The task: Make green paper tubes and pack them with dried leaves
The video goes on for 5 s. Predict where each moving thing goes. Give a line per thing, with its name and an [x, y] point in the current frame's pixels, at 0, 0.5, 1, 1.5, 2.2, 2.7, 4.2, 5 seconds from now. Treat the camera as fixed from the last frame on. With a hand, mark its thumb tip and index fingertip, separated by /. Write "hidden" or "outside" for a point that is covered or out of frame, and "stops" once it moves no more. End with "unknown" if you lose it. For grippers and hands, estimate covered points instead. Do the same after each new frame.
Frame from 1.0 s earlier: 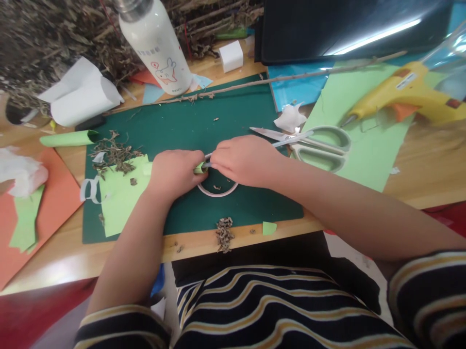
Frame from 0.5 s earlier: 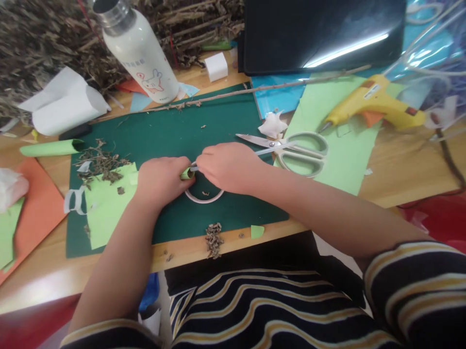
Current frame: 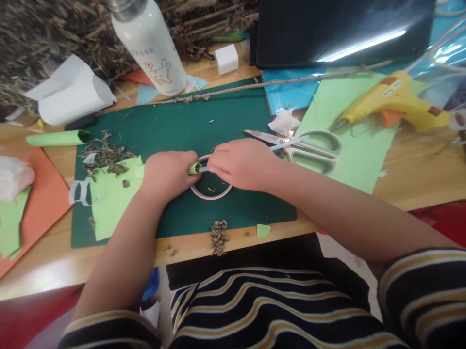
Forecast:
green paper tube: [192, 170] [192, 170] [192, 171] [191, 171] [182, 192] [150, 309] outside [116, 307]
translucent hot glue stick: [249, 155] [246, 156] [243, 158] [245, 156] [230, 168] hidden [263, 132] [263, 132]
small clump of dried leaves: [218, 237] [218, 237] [218, 237] [218, 237] [218, 237] [218, 237] [220, 226] [228, 184]
left hand: [194, 171]/[187, 169] [195, 171]/[187, 171] [195, 171]/[187, 171] [195, 170]/[187, 170] [194, 185]/[189, 187] [177, 282]/[168, 304] [107, 345]/[108, 348] [140, 282]/[135, 290]
right hand: [213, 165]/[217, 170] [211, 169]/[214, 173] [209, 167]/[212, 172] [212, 166]/[213, 170] [200, 183]/[212, 177] unknown

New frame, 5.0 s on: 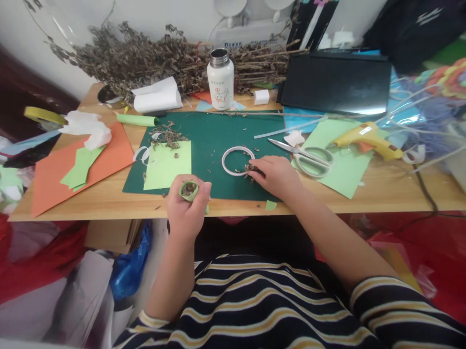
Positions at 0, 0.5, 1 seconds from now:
green paper tube: [191, 193] [191, 192] [206, 189]
small clump of dried leaves: [250, 170] [253, 176] [259, 178]
left hand: [207, 182]/[201, 189] [207, 184]/[202, 189] [225, 181]/[218, 186]
right hand: [252, 171]/[251, 166] [259, 175]/[257, 166] [265, 180]/[255, 177]

